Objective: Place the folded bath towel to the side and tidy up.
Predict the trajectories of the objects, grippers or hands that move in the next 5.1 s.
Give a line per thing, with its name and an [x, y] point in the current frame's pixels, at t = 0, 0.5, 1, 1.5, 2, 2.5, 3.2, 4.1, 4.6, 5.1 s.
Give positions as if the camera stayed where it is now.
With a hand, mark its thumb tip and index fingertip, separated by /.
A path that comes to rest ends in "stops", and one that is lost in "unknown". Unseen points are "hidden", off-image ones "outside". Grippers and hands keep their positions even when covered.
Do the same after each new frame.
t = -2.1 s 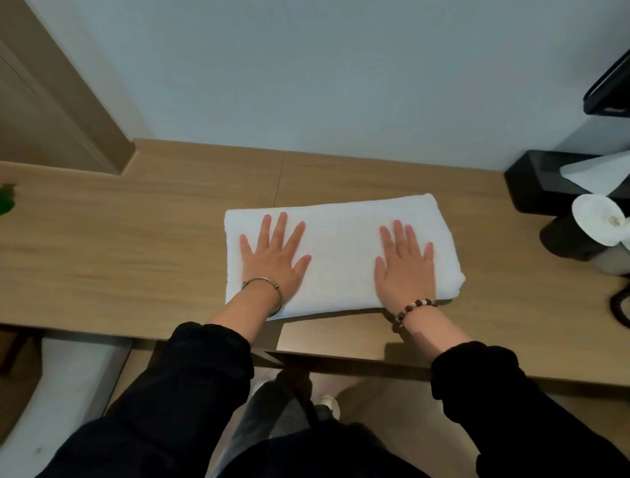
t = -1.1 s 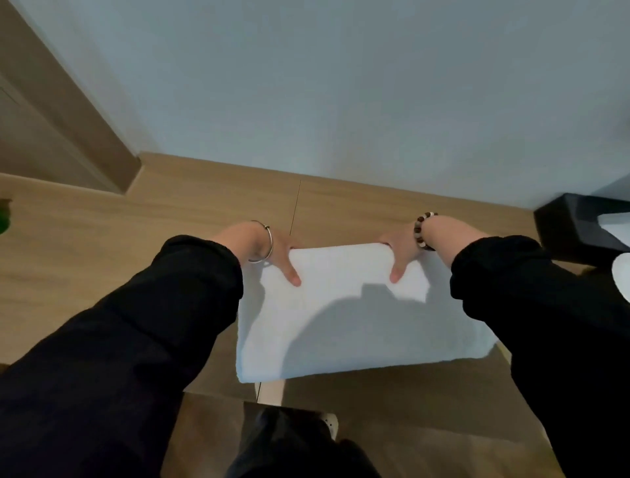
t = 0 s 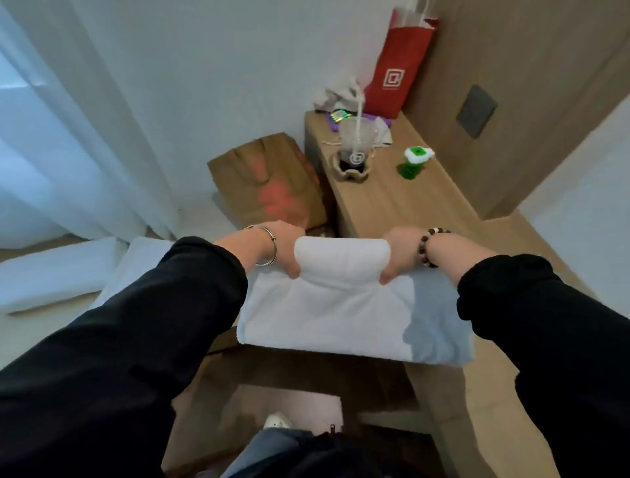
thick folded white bath towel: [349, 301] [144, 294] [99, 266] [20, 275] [35, 273] [51, 272] [53, 271] [43, 267] [51, 267] [49, 266]
left hand: [297, 279]/[295, 255] [86, 308]/[78, 286] [42, 287]/[33, 279] outside outside/[6, 260] [5, 261]/outside outside [27, 261]/[30, 249] [32, 262]/[33, 249] [76, 302]/[81, 298]
right hand: [377, 284]/[389, 270] [155, 265]/[162, 247] [97, 241]/[100, 234] [25, 251]/[41, 244] [42, 252]/[54, 250] [58, 248]/[84, 243] [89, 237]/[103, 246] [48, 255]/[56, 242] [67, 246]/[79, 237] [126, 256]/[127, 257]

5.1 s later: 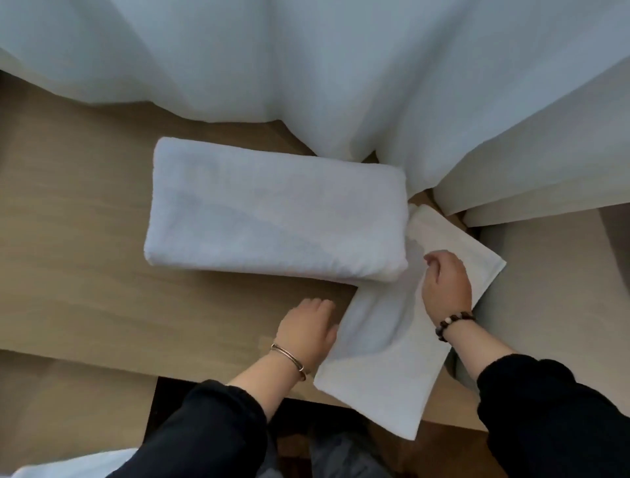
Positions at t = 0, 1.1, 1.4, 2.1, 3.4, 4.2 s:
thin folded white towel: [406, 323] [348, 376] [345, 372] [286, 220] [289, 211] [287, 212]
left hand: [336, 323]/[332, 306] [278, 351]/[277, 336] [264, 364]/[263, 332] [214, 161]/[191, 148] [176, 163]/[171, 179] [246, 280]/[255, 255]
right hand: [434, 263]/[424, 257] [397, 340]/[394, 327] [402, 326]/[403, 324] [363, 170]/[365, 173] [397, 165]/[423, 183] [349, 289]/[352, 248]

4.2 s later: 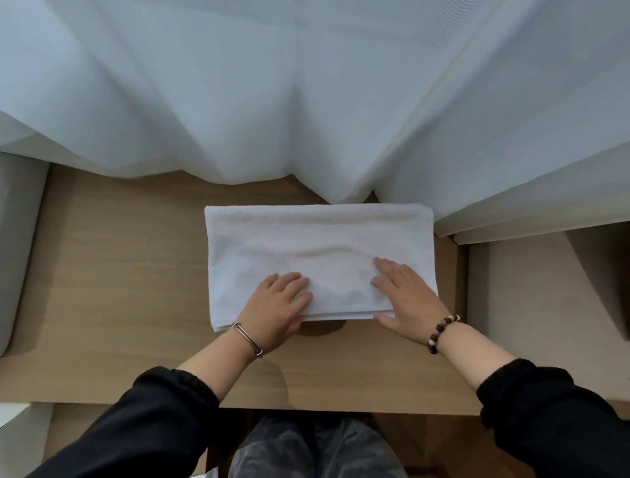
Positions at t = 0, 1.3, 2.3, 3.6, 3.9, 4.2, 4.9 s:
left hand: [296, 320]/[301, 299] [239, 330]/[253, 323] [257, 298]/[256, 303] [234, 221]/[228, 216] [241, 211]/[229, 217] [307, 205]/[290, 217] [320, 212]/[303, 216]
right hand: [376, 316]/[373, 282] [430, 327]/[414, 326] [407, 300]/[405, 308] [391, 221]/[398, 223] [384, 212]/[400, 222] [362, 216]/[380, 221] [344, 217]/[360, 214]

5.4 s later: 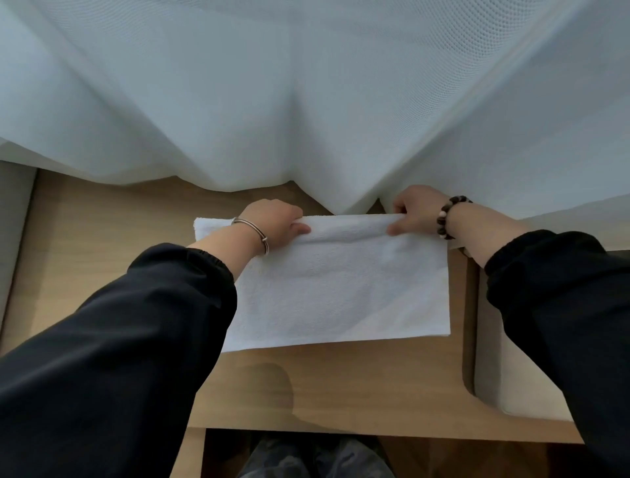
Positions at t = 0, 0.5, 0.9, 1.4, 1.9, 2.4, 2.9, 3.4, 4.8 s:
thin folded white towel: [327, 280] [323, 280] [326, 277] [323, 278] [322, 276] [325, 273] [306, 292] [304, 291] [310, 285]
left hand: [309, 222]/[289, 224] [295, 218]/[271, 224] [265, 211]/[237, 223] [248, 233]/[235, 204] [222, 228]/[190, 209] [235, 282]/[204, 258] [191, 293]/[210, 282] [188, 295]/[216, 280] [210, 292]/[202, 282]
right hand: [386, 230]/[405, 226] [406, 217]/[421, 229] [414, 226]/[422, 228] [429, 220]/[432, 212] [337, 250]/[341, 216] [257, 259]/[256, 222] [207, 214]/[230, 227] [212, 205]/[226, 225] [214, 202]/[224, 223]

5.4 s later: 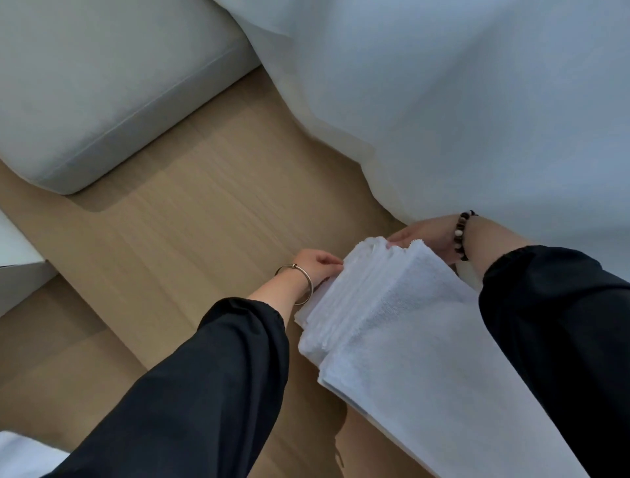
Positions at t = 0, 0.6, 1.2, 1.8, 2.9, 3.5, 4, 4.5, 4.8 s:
thick folded white bath towel: [345, 298] [345, 298] [350, 297] hidden [359, 278] [359, 278] [359, 278] hidden hidden
thin folded white towel: [458, 389] [458, 389] [458, 389] [449, 408] [460, 391] [461, 393] [453, 383] [460, 382] [452, 385]
left hand: [342, 267]/[343, 263] [337, 276]/[341, 265] [332, 265]/[347, 257] [372, 291]/[375, 297] [373, 341]/[344, 313] [381, 346]/[346, 296] [370, 331]/[352, 300] [354, 320]/[343, 326] [346, 330]/[332, 339]
right hand: [383, 252]/[375, 263] [386, 263]/[379, 264] [388, 221]/[376, 224] [383, 273]/[369, 275] [392, 286]/[404, 276] [406, 301]/[407, 276] [389, 275]/[396, 265] [399, 241]/[405, 247] [389, 247]/[400, 250]

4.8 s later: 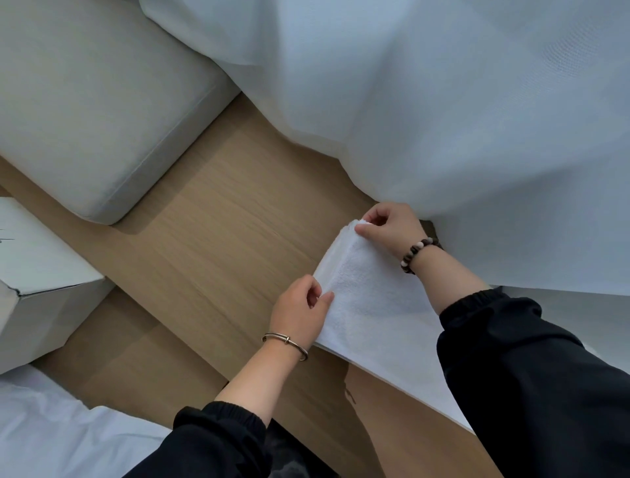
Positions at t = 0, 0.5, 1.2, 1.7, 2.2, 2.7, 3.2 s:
thin folded white towel: [423, 325] [453, 324] [441, 327] [436, 328] [426, 324] [434, 329] [426, 327]
left hand: [330, 293]/[318, 299] [373, 289]/[375, 249] [407, 287]/[416, 251] [406, 294]/[417, 257] [409, 407]/[430, 387] [397, 386]/[421, 400] [385, 402]/[413, 410]
right hand: [356, 224]/[362, 226] [409, 254]/[408, 230] [435, 301]/[451, 269] [524, 339]/[539, 313] [499, 450]/[506, 428] [536, 473]/[529, 467] [515, 473]/[514, 462]

